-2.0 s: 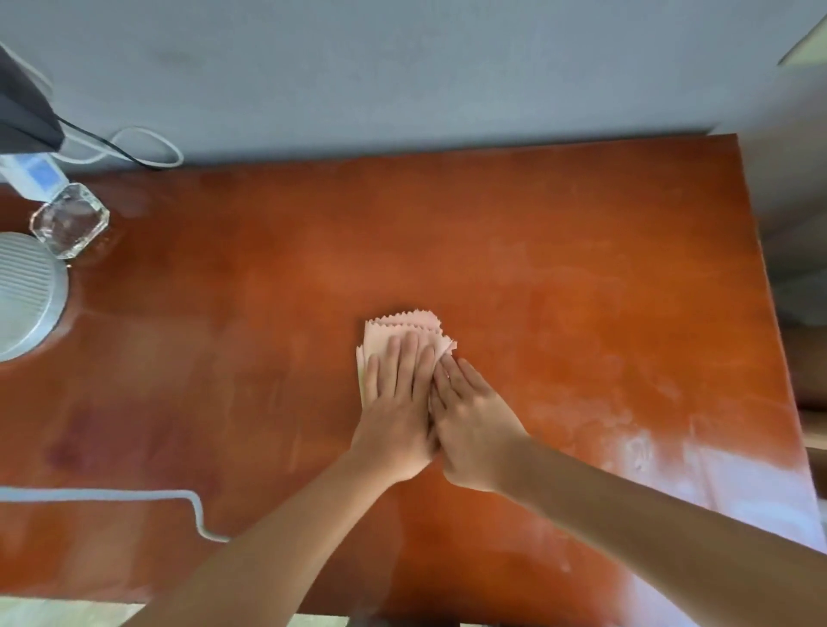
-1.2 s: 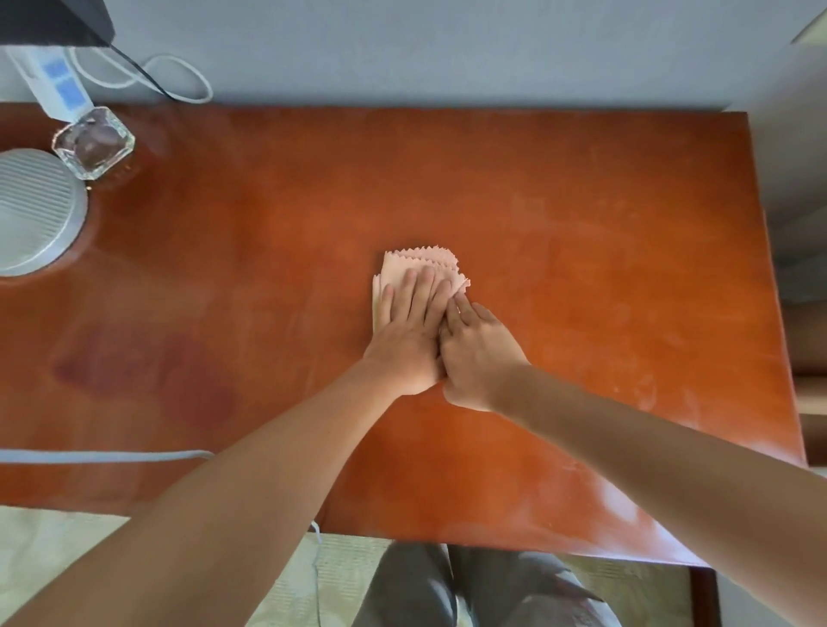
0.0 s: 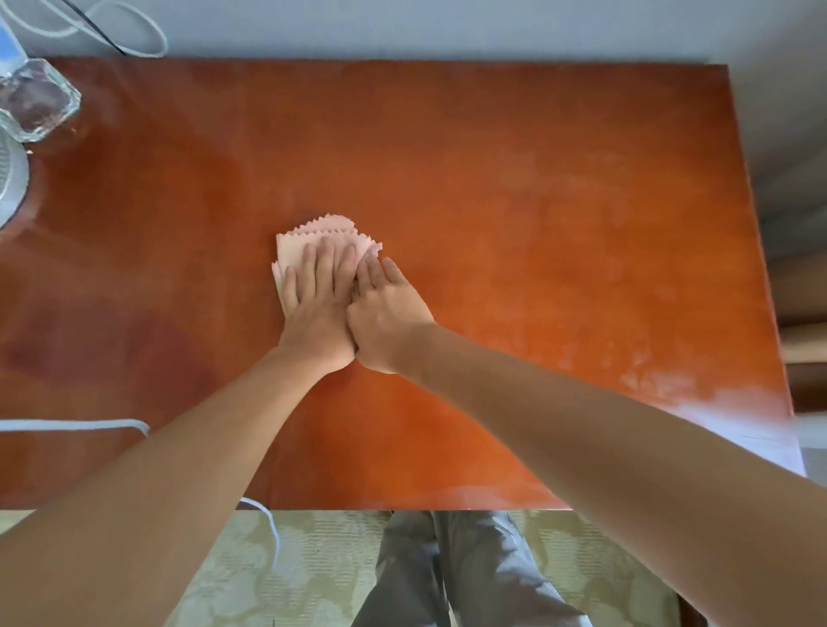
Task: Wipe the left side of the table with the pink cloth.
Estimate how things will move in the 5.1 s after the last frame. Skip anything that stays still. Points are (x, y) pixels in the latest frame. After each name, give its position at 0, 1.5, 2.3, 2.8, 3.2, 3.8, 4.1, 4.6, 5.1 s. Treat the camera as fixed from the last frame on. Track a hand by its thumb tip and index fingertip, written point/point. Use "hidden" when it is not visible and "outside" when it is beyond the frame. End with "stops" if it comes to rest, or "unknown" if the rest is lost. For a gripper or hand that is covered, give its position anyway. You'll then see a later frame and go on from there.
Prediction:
pink cloth with zigzag edges: (324, 262) (266, 337) (402, 423) (459, 310) (443, 357) (466, 312) (476, 204) (477, 248) (473, 93)
left hand: (362, 309)/(343, 243) (317, 383)/(281, 314) (434, 469)/(420, 407) (491, 344)/(477, 289) (474, 407)/(461, 347) (489, 354)/(471, 299) (495, 246)/(482, 198) (503, 292)/(483, 246) (490, 139)/(478, 92)
right hand: (351, 325)/(349, 277) (304, 397)/(297, 338) (444, 519)/(440, 457) (506, 351)/(495, 321) (483, 389)/(482, 350) (505, 349)/(493, 326) (501, 242)/(493, 210) (511, 297)/(501, 272) (492, 134)/(486, 101)

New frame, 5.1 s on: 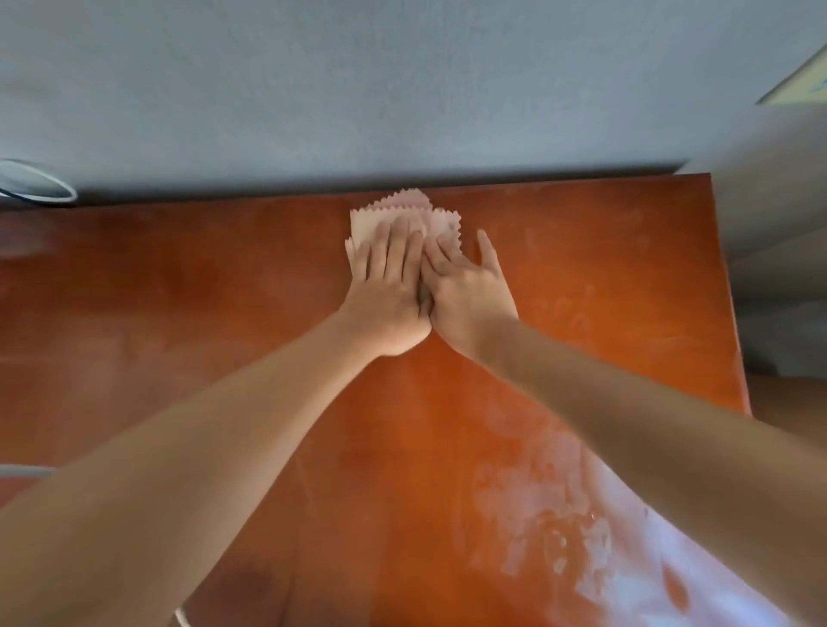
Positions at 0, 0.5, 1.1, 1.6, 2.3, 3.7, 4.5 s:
pink cloth with zigzag edges: (402, 234) (406, 272) (469, 278) (485, 206) (479, 344) (479, 420) (459, 566)
left hand: (426, 281)/(410, 227) (431, 322)/(416, 263) (491, 332)/(485, 268) (505, 258)/(500, 198) (509, 400)/(491, 332) (505, 473)/(489, 407) (488, 625)/(472, 551)
right hand: (424, 285)/(418, 241) (426, 324)/(423, 277) (492, 343)/(482, 304) (508, 261)/(496, 228) (508, 406)/(492, 355) (511, 490)/(495, 434) outside/(475, 582)

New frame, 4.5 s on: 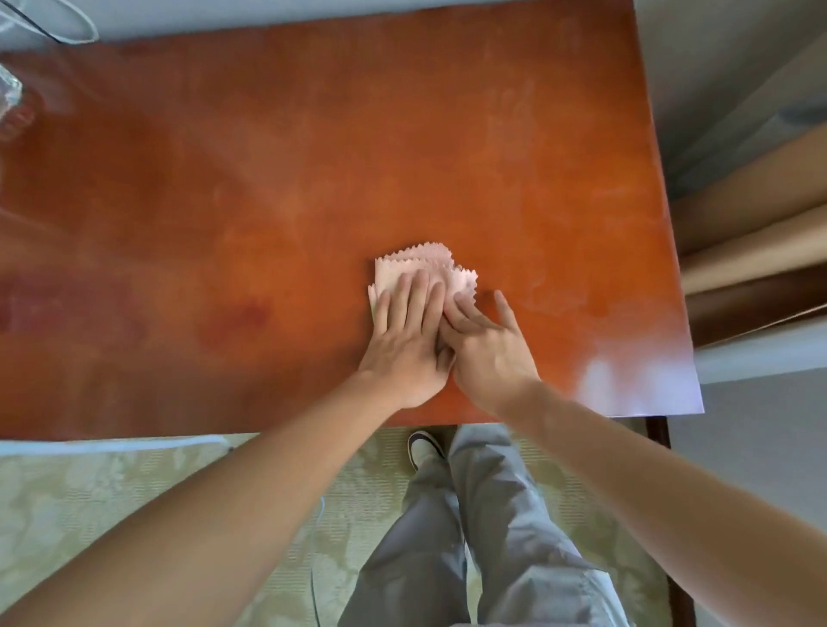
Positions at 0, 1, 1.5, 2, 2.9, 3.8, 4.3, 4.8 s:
pink cloth with zigzag edges: (421, 290) (340, 365) (368, 361) (476, 351) (480, 313) (479, 185) (478, 230) (458, 119)
left hand: (446, 339)/(432, 279) (368, 419)/(345, 354) (397, 407)/(375, 347) (502, 403)/(489, 337) (501, 364)/(494, 299) (500, 233)/(491, 175) (507, 268)/(489, 217) (474, 171)/(470, 114)
right hand: (453, 344)/(435, 305) (356, 423)/(352, 373) (400, 420)/(391, 379) (504, 414)/(495, 372) (501, 374)/(495, 332) (502, 236)/(492, 195) (517, 316)/(506, 275) (482, 169)/(472, 130)

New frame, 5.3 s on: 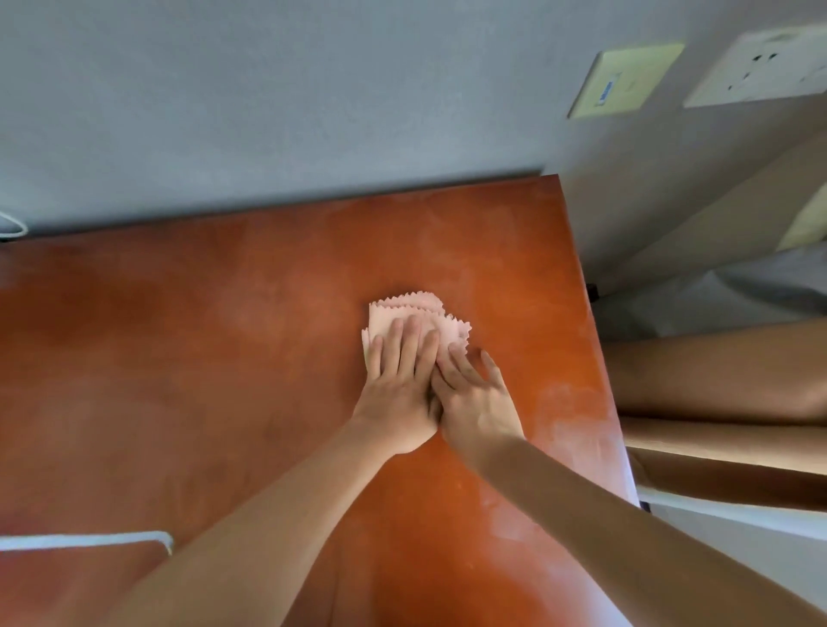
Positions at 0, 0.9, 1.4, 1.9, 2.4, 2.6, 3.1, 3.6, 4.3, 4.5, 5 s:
pink cloth with zigzag edges: (413, 336) (411, 200) (464, 263) (475, 216) (489, 249) (499, 308) (484, 287) (479, 365) (468, 361) (465, 337) (481, 439)
left hand: (435, 385)/(427, 327) (436, 244)/(422, 194) (485, 308)/(475, 254) (497, 262)/(486, 212) (515, 292)/(501, 241) (530, 353)/(511, 299) (507, 333)/(494, 277) (507, 410)/(492, 353) (498, 402)/(478, 348) (495, 376)/(475, 323) (508, 486)/(493, 425)
right hand: (437, 400)/(429, 353) (435, 246)/(424, 213) (489, 321)/(480, 285) (495, 270)/(488, 236) (514, 304)/(503, 262) (530, 367)/(515, 327) (508, 342)/(495, 300) (505, 424)/(494, 378) (508, 412)/(492, 370) (501, 385)/(489, 342) (520, 507)/(504, 453)

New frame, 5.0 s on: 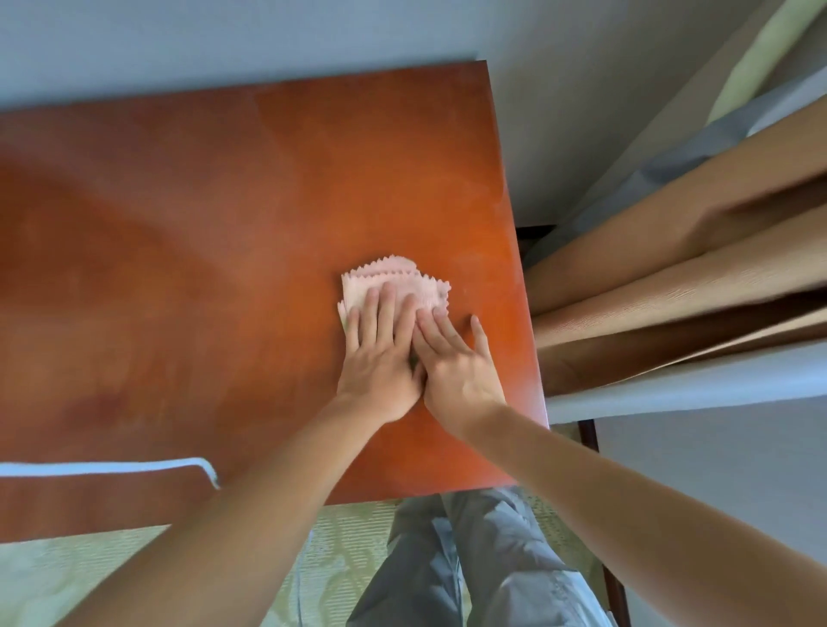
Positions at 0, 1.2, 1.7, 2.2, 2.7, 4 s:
pink cloth with zigzag edges: (392, 301) (375, 413) (467, 404) (487, 356) (506, 386) (510, 427)
left hand: (417, 347)/(404, 290) (406, 471)/(383, 408) (498, 466)/(484, 398) (512, 411)/(501, 347) (533, 450)/(526, 379) (531, 486)/(527, 420)
right hand: (424, 362)/(413, 316) (408, 491)/(400, 441) (499, 476)/(489, 430) (515, 425)/(505, 376) (541, 469)/(529, 418) (544, 510)/(530, 456)

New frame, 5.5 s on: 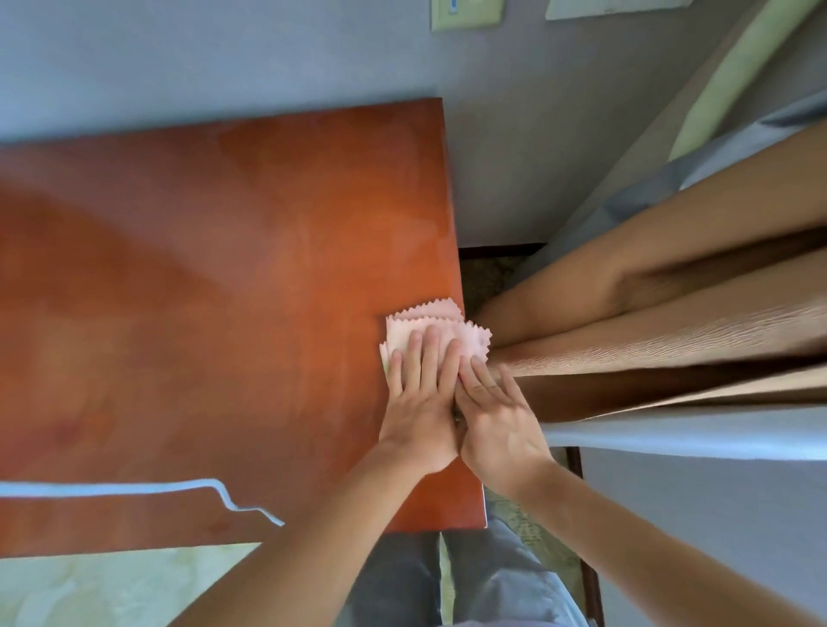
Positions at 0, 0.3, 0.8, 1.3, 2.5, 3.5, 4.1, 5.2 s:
pink cloth with zigzag edges: (433, 345) (431, 317) (417, 198) (337, 255) (394, 209) (377, 119) (139, 146) (275, 252)
left hand: (455, 396)/(444, 335) (451, 368)/(442, 308) (441, 255)/(430, 190) (358, 309)/(346, 248) (420, 259)/(409, 201) (399, 171)/(395, 111) (181, 191)/(155, 133) (298, 298)/(291, 242)
right hand: (474, 429)/(462, 385) (471, 391)/(461, 352) (442, 245)/(437, 207) (350, 315)/(356, 272) (415, 266)/(412, 235) (391, 163)/(393, 132) (152, 184)/(159, 154) (291, 309)/(294, 275)

